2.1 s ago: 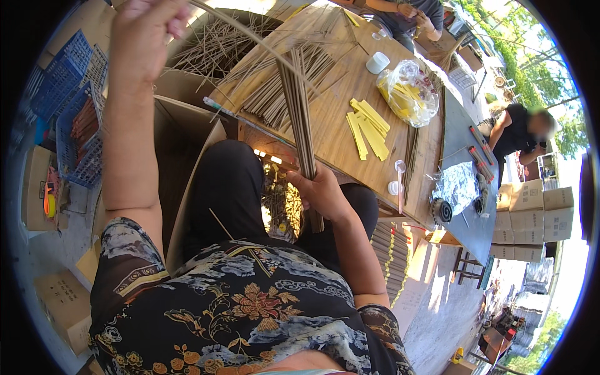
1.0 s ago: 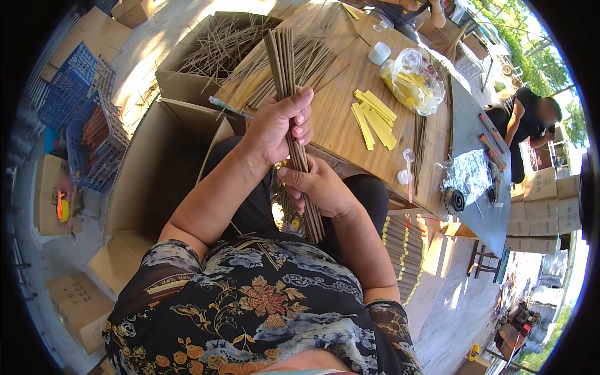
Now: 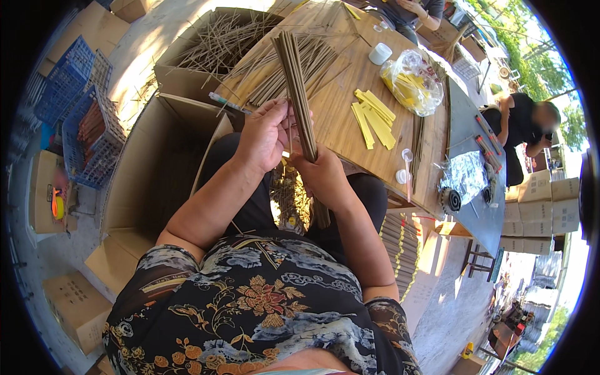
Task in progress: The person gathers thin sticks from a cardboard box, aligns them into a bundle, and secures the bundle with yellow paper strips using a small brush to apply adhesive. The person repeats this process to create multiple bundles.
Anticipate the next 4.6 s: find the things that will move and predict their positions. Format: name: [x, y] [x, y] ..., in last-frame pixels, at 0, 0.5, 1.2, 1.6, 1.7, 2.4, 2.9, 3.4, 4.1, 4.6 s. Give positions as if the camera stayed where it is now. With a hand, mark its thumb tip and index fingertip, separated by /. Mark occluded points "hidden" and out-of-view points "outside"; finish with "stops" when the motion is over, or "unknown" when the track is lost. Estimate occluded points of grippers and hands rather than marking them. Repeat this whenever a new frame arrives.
bundle of thin brown sticks: [305, 129] [308, 124] [312, 116] [305, 125] [306, 129] [309, 117] [301, 130] [299, 129] [295, 138] [269, 115]
single thin brown stick: hidden hidden hidden [298, 95] [283, 71] hidden hidden hidden hidden hidden
left hand: [284, 101]/[297, 103] [269, 90]/[268, 85] [320, 124]/[304, 128] [286, 59]/[278, 72] [241, 10]/[239, 25] [316, 119]/[294, 127] outside [305, 88]/[312, 96] [287, 61]/[290, 88] [245, 37]/[250, 62]
right hand: [295, 157]/[300, 161] [294, 154]/[300, 160] [300, 145]/[305, 147] [295, 153]/[305, 156] [296, 155]/[305, 159] [296, 151]/[305, 153] [290, 161]/[299, 168] [293, 159]/[304, 175] [288, 173]/[299, 181] [314, 174]/[297, 176]

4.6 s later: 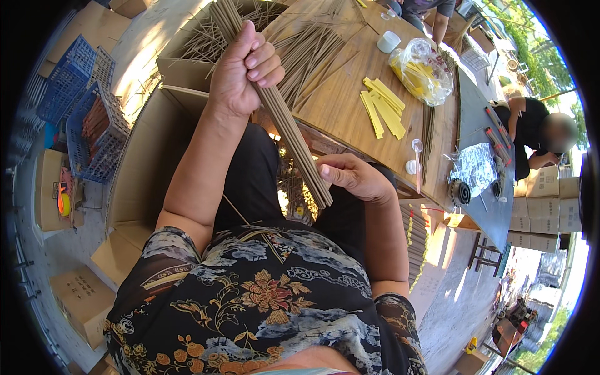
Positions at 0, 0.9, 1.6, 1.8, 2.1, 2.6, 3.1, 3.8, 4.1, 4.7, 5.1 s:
bundle of thin brown sticks: [275, 103] [290, 121] [285, 122] [275, 112] [278, 102] [258, 79] [272, 77] [282, 85] [278, 84] [278, 82] [285, 86]
left hand: [248, 23]/[253, 49] [295, 58]/[297, 72] [288, 66]/[285, 89] [264, 49]/[267, 69] [272, 53]/[275, 75] [230, 32]/[236, 47] [262, 34]/[266, 51] [271, 42]/[280, 58] [270, 42]/[277, 60] [276, 43]/[278, 60] [285, 44]/[287, 60]
right hand: [323, 164]/[305, 165] [278, 146]/[291, 158] [275, 152]/[289, 155] [274, 159]/[287, 165] [275, 149]/[288, 157] [328, 94]/[333, 100] [337, 76]/[339, 81] [289, 89]/[292, 79] [287, 97]/[284, 80] [286, 104]/[282, 85] [276, 113]/[280, 122]

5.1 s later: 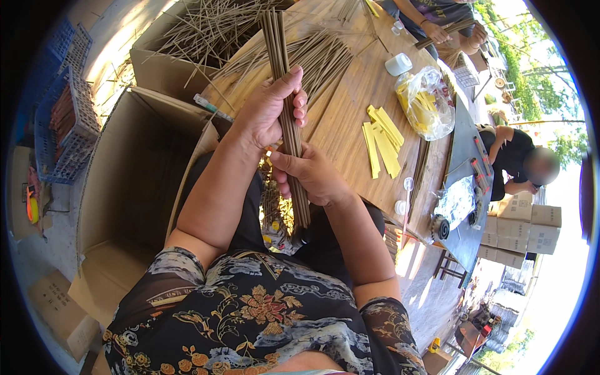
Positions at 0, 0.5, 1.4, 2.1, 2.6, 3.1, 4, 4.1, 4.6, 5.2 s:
bundle of thin brown sticks: [289, 124] [290, 149] [395, 111] [397, 127] [404, 118] [404, 111] [372, 123] [377, 134] [372, 129] [384, 101]
left hand: [297, 67]/[296, 88] [273, 51]/[278, 72] [446, 145]/[423, 136] [480, 112]/[464, 114] [484, 126]/[458, 125] [478, 128]/[453, 122] [429, 86]/[407, 97] [431, 82]/[407, 97] [439, 85]/[413, 99] [438, 128]/[418, 128]
right hand: [274, 157]/[276, 165] [285, 182]/[298, 195] [338, 127]/[340, 123] [349, 141]/[350, 140] [352, 121]/[351, 117] [349, 115]/[347, 113] [330, 165]/[331, 172] [331, 183]/[328, 189] [335, 176]/[337, 175] [336, 130]/[340, 121]

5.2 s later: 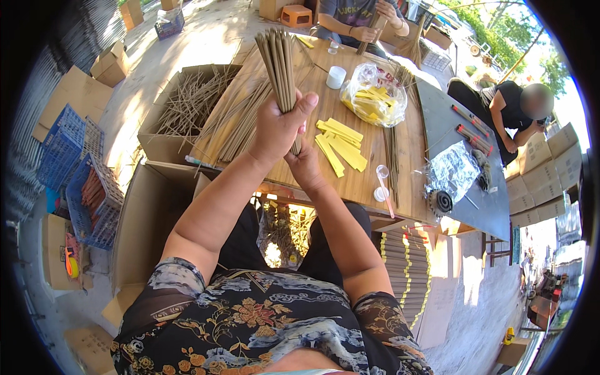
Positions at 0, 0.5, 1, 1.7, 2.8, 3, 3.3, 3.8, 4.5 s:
bundle of thin brown sticks: [290, 108] [297, 120] [287, 116] [313, 117] [316, 119] [316, 121] [316, 119] [311, 120] [277, 128]
left hand: [313, 99]/[302, 109] [319, 119]/[308, 127] [310, 111]/[298, 124] [328, 129]/[319, 130] [331, 130]/[322, 130] [331, 130]/[322, 130] [329, 128]/[322, 129] [326, 127]/[321, 128] [296, 116]/[291, 132]
right hand: [281, 147]/[283, 140] [281, 157]/[280, 153] [287, 173]/[290, 154] [335, 94]/[335, 69] [313, 95]/[317, 68] [314, 93]/[320, 71] [311, 89]/[317, 65] [295, 89]/[298, 70] [279, 177]/[290, 157]

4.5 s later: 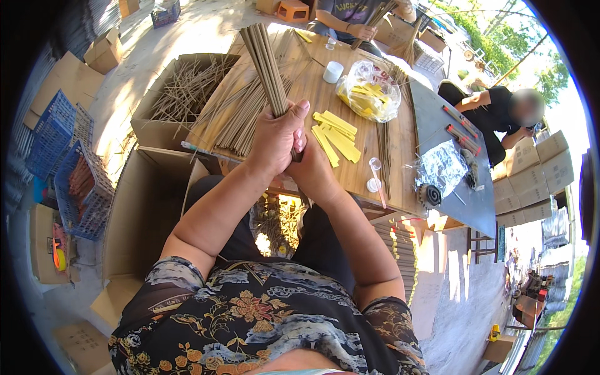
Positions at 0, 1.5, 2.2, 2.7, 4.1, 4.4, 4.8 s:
bundle of thin brown sticks: [282, 114] [270, 151] [245, 137] [297, 188] [313, 184] [317, 177] [318, 179]
left hand: [303, 103]/[297, 118] [272, 90]/[269, 113] [264, 76]/[266, 79] [296, 217]/[289, 215] [300, 220]/[301, 209] [296, 202]/[294, 185] [304, 209]/[308, 192]
right hand: [280, 162]/[291, 144] [259, 193]/[272, 198] [266, 220]/[271, 209] [315, 155]/[300, 155] [330, 139]/[326, 162] [340, 141]/[333, 166] [329, 138]/[326, 159]

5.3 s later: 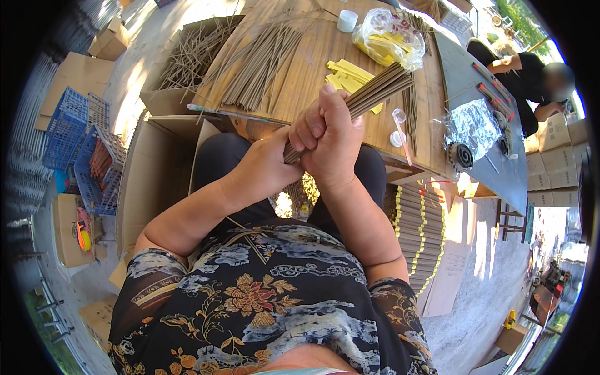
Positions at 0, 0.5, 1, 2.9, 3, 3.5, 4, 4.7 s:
bundle of thin brown sticks: [322, 131] [321, 127] [317, 127] [253, 94] [255, 91] [257, 83] [262, 90] [268, 126]
yellow paper strip: hidden hidden hidden [339, 91] [338, 91] [348, 76] [285, 115] [279, 145]
left hand: [304, 164]/[302, 143] [299, 155]/[297, 137] [294, 158]/[294, 152] [245, 90]/[260, 107] [247, 84]/[262, 100] [249, 77]/[263, 94] [256, 81]/[264, 102] [256, 128]/[273, 140]

